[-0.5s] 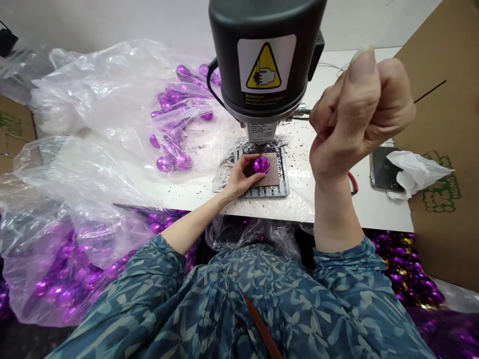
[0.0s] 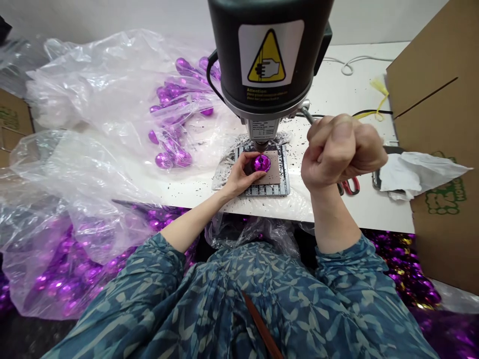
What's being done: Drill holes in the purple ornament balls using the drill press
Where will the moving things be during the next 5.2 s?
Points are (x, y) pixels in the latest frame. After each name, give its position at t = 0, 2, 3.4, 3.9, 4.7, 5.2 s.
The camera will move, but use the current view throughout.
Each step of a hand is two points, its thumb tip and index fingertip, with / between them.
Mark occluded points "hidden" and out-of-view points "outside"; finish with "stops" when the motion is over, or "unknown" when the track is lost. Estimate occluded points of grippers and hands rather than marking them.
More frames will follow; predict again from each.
drill press feed lever: (309, 117) (310, 99) (312, 115) (309, 120) (310, 96) (313, 90)
purple ornament ball: (207, 110) (214, 112) (261, 165) (262, 165) (242, 236) hidden
left hand: (266, 174)/(259, 156) (213, 107)/(210, 108) (267, 174)/(257, 156) (266, 174)/(257, 157) (244, 245)/(254, 241) (211, 109)/(213, 105)
right hand: (333, 126)/(336, 156) (391, 17)/(352, 117) (370, 75)/(343, 133) (322, 143)/(324, 166) unknown

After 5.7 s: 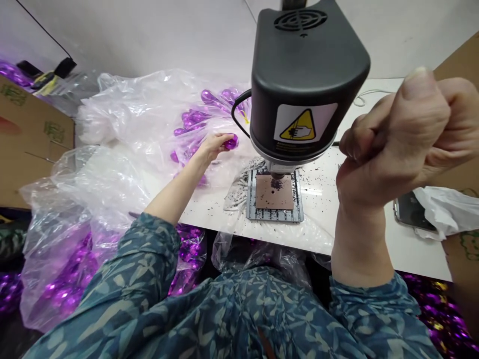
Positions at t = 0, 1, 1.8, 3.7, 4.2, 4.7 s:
drill press feed lever: (337, 144) (339, 158) (333, 164) (330, 150) (331, 154) (336, 163)
purple ornament ball: (231, 142) (279, 195) (279, 196) hidden hidden hidden
purple ornament ball: hidden hidden hidden (199, 149) (226, 147) (252, 185)
left hand: (233, 135)/(232, 137) (276, 198)/(269, 178) (278, 201)/(271, 181) (212, 151)/(212, 147) (221, 145)/(222, 136) (260, 193)/(247, 177)
right hand: (415, 77)/(378, 154) (408, 84)/(394, 156) (371, 172)/(361, 193) (410, 88)/(383, 147) (424, 100)/(375, 156) (421, 114)/(376, 158)

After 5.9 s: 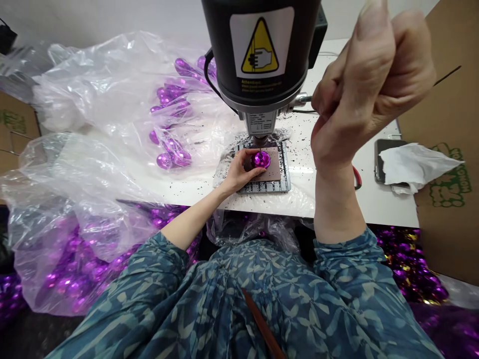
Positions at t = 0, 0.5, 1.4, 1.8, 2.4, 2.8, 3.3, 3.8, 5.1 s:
drill press feed lever: (308, 99) (304, 107) (309, 91) (309, 87) (308, 87) (307, 90) (307, 91) (307, 94) (303, 111)
purple ornament ball: (261, 161) (262, 161) (259, 206) (236, 217) hidden hidden hidden hidden hidden
purple ornament ball: (183, 159) (183, 159) (183, 159) (183, 159) (166, 159) (158, 153) (191, 147) (249, 154) (255, 158)
left hand: (265, 169)/(257, 152) (265, 169)/(257, 153) (266, 216)/(263, 202) (217, 160)/(223, 150) (180, 164)/(184, 154) (188, 164)/(187, 161) (216, 144)/(219, 133) (255, 159)/(246, 149) (267, 171)/(259, 152)

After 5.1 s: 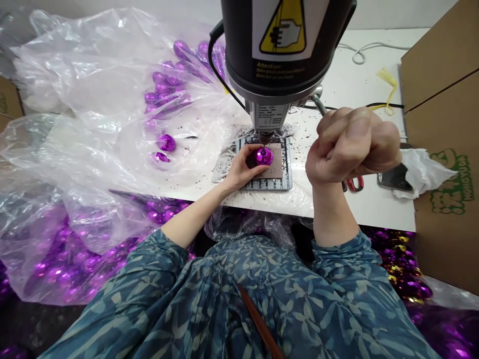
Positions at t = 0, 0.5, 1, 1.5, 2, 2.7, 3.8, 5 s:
drill press feed lever: (320, 106) (324, 99) (325, 92) (326, 85) (328, 88) (329, 91) (320, 105) hidden
purple ornament ball: (167, 144) (167, 144) (167, 144) (158, 138) (226, 137) (259, 153) (264, 157) hidden
left hand: (270, 167)/(262, 147) (270, 165)/(259, 147) (251, 235)/(255, 225) (183, 142)/(177, 136) (216, 124)/(232, 132) (262, 161)/(258, 142) (269, 169)/(262, 147) (213, 177)/(219, 167)
right hand: (353, 119)/(332, 148) (381, 62)/(365, 132) unknown

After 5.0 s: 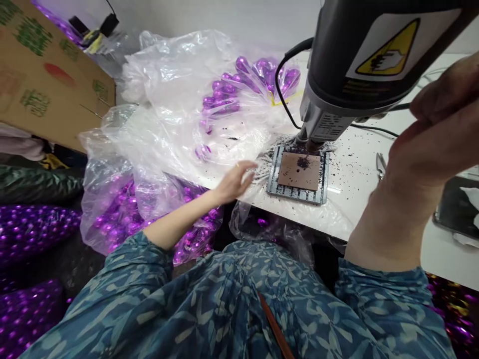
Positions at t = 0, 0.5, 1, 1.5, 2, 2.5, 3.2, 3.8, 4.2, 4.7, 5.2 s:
drill press feed lever: hidden hidden hidden (413, 110) (415, 116) (421, 118) (413, 119) (387, 128) (384, 132) (411, 110) (408, 105)
purple ornament ball: (203, 152) (214, 151) (229, 151) (249, 150) (288, 168) (300, 166) (305, 168) (305, 167) (305, 168) (278, 230) hidden
left hand: (249, 178)/(256, 170) (215, 150)/(212, 149) unknown

